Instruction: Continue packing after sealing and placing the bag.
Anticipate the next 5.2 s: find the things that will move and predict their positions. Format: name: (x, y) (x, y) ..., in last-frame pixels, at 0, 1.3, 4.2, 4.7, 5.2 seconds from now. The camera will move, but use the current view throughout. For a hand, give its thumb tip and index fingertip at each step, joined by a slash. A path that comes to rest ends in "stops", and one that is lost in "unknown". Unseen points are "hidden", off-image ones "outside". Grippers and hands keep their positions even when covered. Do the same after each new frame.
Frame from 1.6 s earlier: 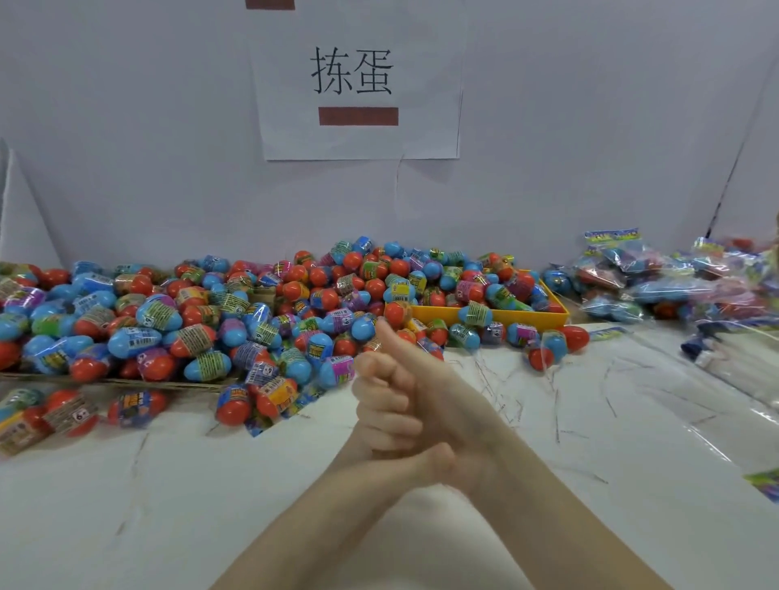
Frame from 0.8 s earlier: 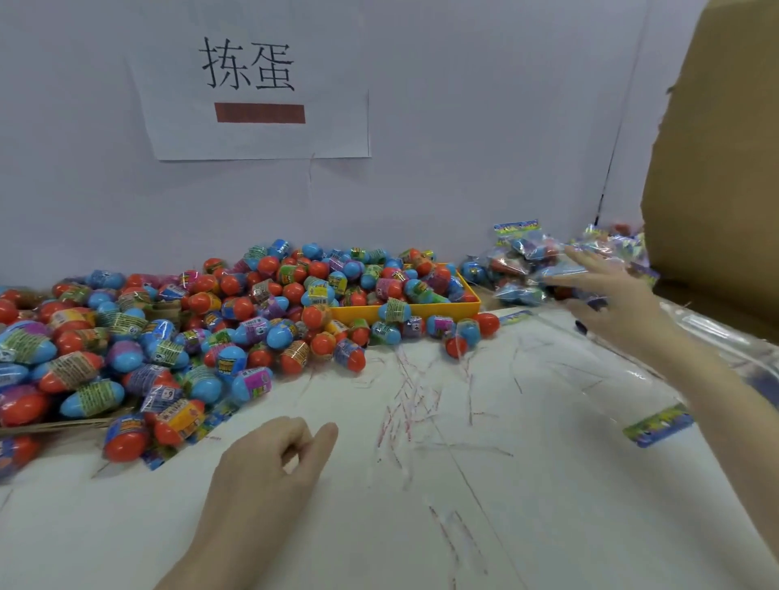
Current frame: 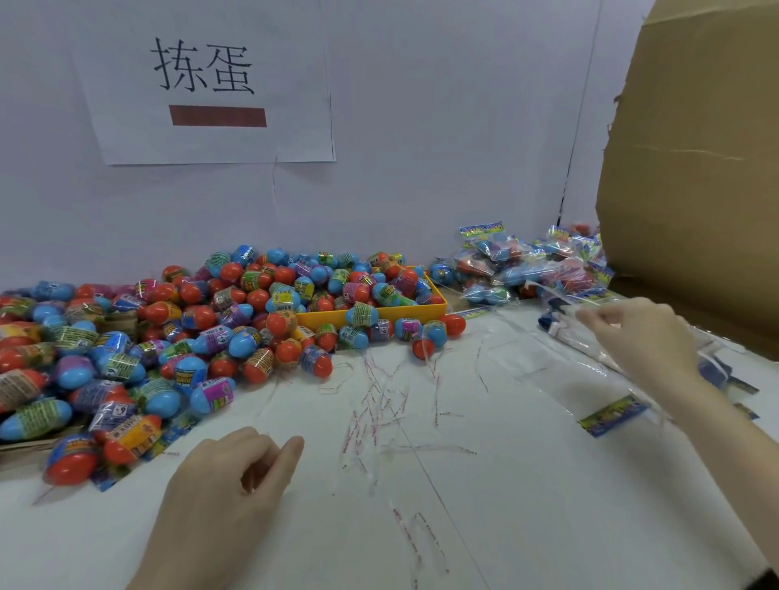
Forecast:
clear plastic bag with colorful header: (578, 371) (310, 441) hidden (165, 371) (185, 352)
left hand: (300, 451)/(273, 494) (329, 428)/(255, 335) unknown
right hand: (573, 302)/(579, 309) (349, 371)/(366, 387) (369, 332)/(371, 322) (238, 393)/(227, 377) (387, 307)/(401, 344)

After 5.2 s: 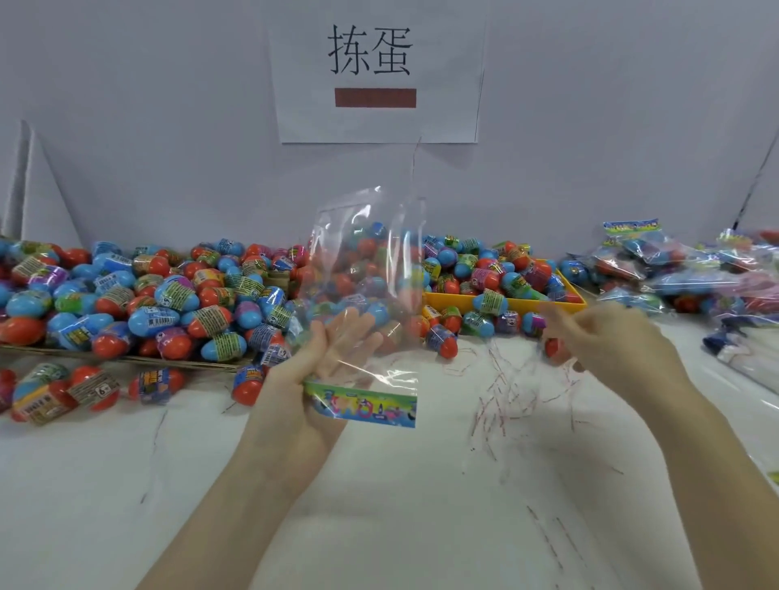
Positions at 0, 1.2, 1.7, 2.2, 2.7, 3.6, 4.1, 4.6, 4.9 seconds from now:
clear plastic bag with colorful header: (363, 310) (388, 449) (382, 511) (374, 451) (403, 435) (417, 452) (420, 458) (423, 447) (437, 474)
blue toy egg with purple label: hidden hidden (347, 353) (412, 270) (422, 318) (400, 368) (386, 421) (391, 397) (399, 442)
left hand: (327, 322)/(363, 320) (399, 381)/(400, 381) (413, 498)/(385, 467) (381, 393)/(381, 393) (418, 383)/(407, 369) (435, 402)/(434, 378) (415, 378)/(431, 371) (405, 382)/(426, 388) (405, 376)/(432, 391)
right hand: (533, 297)/(537, 339) (421, 371)/(409, 358) (348, 349)/(334, 322) (399, 272)/(390, 262) (403, 340)/(401, 292) (394, 387)/(370, 347) (368, 458)/(355, 395) (386, 399)/(381, 380) (379, 402)/(378, 397)

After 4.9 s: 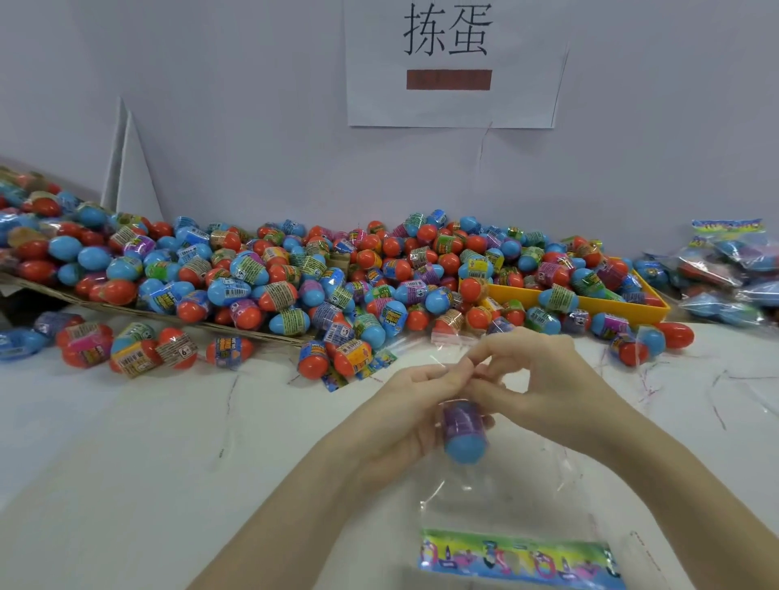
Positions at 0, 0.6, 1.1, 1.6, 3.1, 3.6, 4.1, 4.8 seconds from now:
clear plastic bag with colorful header: (505, 468) (490, 452) (480, 440) (490, 444) (498, 433) (498, 433) (498, 432) (506, 442)
blue toy egg with purple label: (464, 431) (456, 425) (451, 421) (455, 434) (477, 433) (479, 430) (480, 428) (478, 443)
red toy egg with orange label: (352, 359) (408, 303) (478, 233) (492, 336) (517, 436) (518, 433) (518, 431) (520, 449)
red toy egg with blue label: (313, 360) (313, 360) (313, 360) (313, 360) (313, 360) (348, 328) (398, 281) (502, 337)

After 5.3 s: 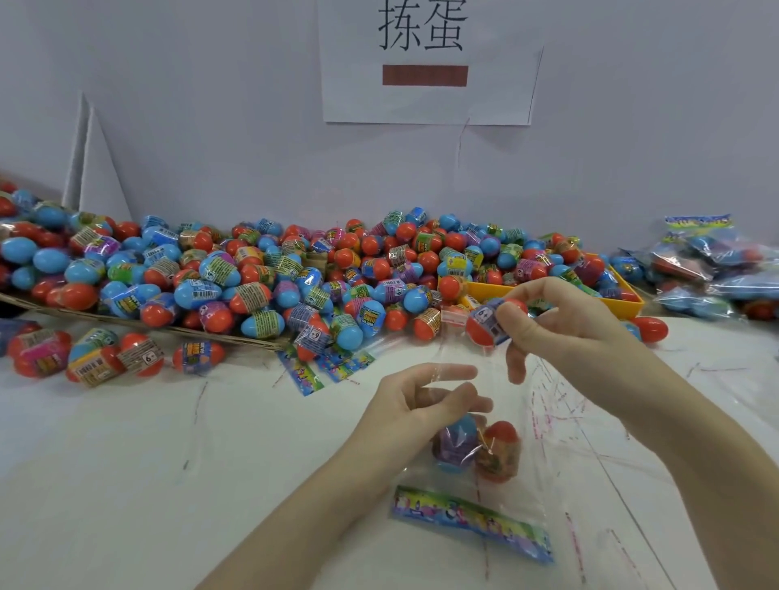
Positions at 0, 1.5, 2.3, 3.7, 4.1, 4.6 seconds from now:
clear plastic bag with colorful header: (481, 444) (463, 446) (455, 424) (473, 460) (472, 463) (469, 471)
blue toy egg with purple label: (455, 442) (438, 452) (432, 432) (452, 474) stops
red toy egg with orange label: (498, 450) (478, 446) (467, 425) (496, 494) (494, 486) (492, 487)
red toy egg with blue label: (493, 321) (429, 383) (429, 374) (463, 418) stops
red toy egg with tan label: (427, 324) (426, 325) (464, 311) (511, 425) (509, 421) (498, 425)
left hand: (479, 387)/(486, 370) (478, 392)/(462, 375) (478, 382)/(465, 346) (500, 364)/(486, 349) (453, 343)/(477, 342) (458, 355)/(484, 348)
right hand: (484, 300)/(487, 309) (420, 302)/(427, 302) (451, 334)/(466, 295) (447, 359)/(456, 318) (461, 338)/(459, 324) (460, 332)/(465, 350)

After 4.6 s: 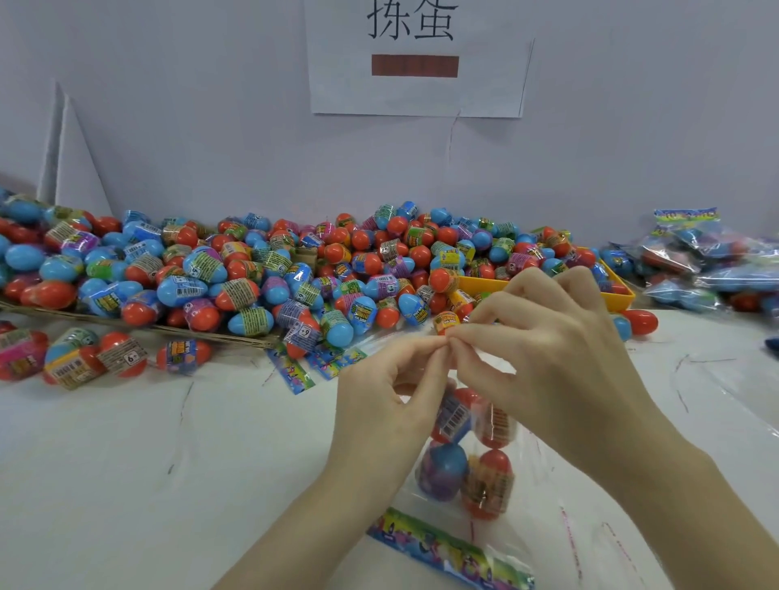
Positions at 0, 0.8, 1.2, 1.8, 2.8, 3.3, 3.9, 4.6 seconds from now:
clear plastic bag with colorful header: (465, 468) (466, 461) (482, 436) (473, 432) (452, 422) (455, 421) (456, 425) (458, 429)
blue toy egg with purple label: (442, 471) (442, 473) (464, 448) (454, 446) (432, 444) (433, 444) (434, 447) (437, 452)
red toy egg with orange label: (488, 484) (489, 485) (502, 441) (490, 438) (474, 437) (475, 438) (476, 440) (479, 446)
red toy egg with blue label: (453, 416) (452, 417) (458, 395) (447, 394) (434, 394) (435, 394) (435, 396) (438, 400)
red toy egg with tan label: (494, 422) (495, 416) (493, 379) (480, 378) (470, 377) (472, 378) (474, 380) (476, 384)
left hand: (452, 351)/(479, 343) (444, 351)/(469, 349) (423, 339)/(445, 336) (414, 337)/(436, 332) (404, 327)/(423, 326) (405, 327)/(425, 326) (406, 329)/(426, 330) (408, 331)/(429, 334)
right hand: (454, 327)/(459, 345) (487, 301)/(491, 315) (721, 314)/(713, 334) (662, 359)/(633, 298) (556, 373)/(538, 358) (522, 359)/(558, 301) (558, 316)/(539, 290) (542, 248)/(573, 213)

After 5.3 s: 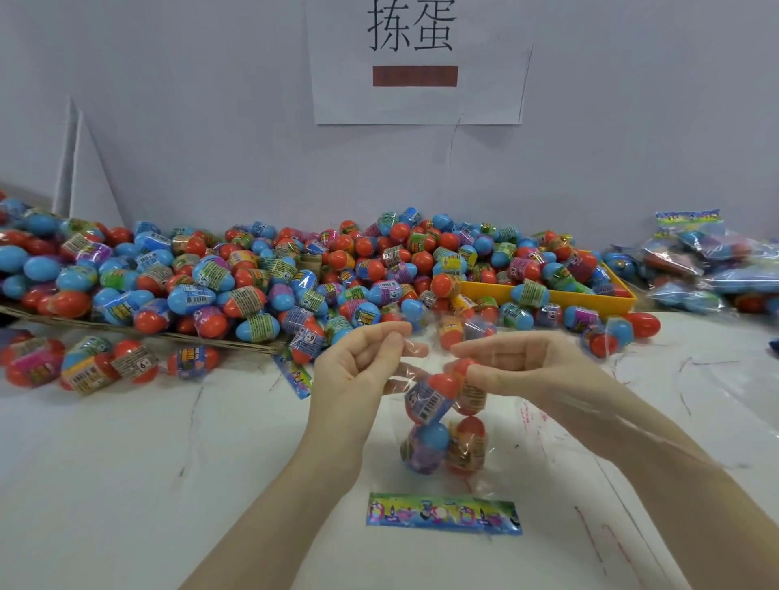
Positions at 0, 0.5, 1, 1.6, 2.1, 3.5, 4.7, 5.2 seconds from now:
clear plastic bag with colorful header: (446, 428) (454, 453) (446, 432) (434, 422) (435, 438) (434, 483) (426, 403) (524, 315)
blue toy egg with purple label: (425, 446) (431, 475) (425, 447) (414, 439) (413, 459) (412, 491) (404, 415) (507, 336)
red toy egg with orange label: (466, 446) (474, 469) (467, 446) (455, 439) (456, 453) (459, 484) (447, 409) (554, 343)
red toy egg with blue label: (430, 398) (420, 424) (414, 399) (407, 388) (403, 404) (403, 432) (392, 364) (497, 301)
red toy egg with tan label: (469, 388) (467, 405) (454, 390) (445, 385) (443, 396) (443, 423) (434, 356) (542, 302)
thin clear adhesive backing strip: (663, 435) (632, 423) (633, 420) (640, 428) (650, 439) (669, 456) (630, 422) (682, 373)
left hand: (401, 335)/(419, 330) (457, 406)/(441, 370) (426, 360)/(434, 357) (400, 359)/(409, 361) (377, 388)/(393, 364) (384, 431)/(386, 407) (390, 360)/(412, 378) (371, 311)/(378, 316)
right hand: (468, 379)/(449, 351) (474, 344)/(451, 337) (470, 360)/(454, 359) (482, 366)/(467, 355) (485, 379)/(468, 357) (455, 361)/(459, 368) (462, 352)/(432, 350) (536, 304)/(527, 316)

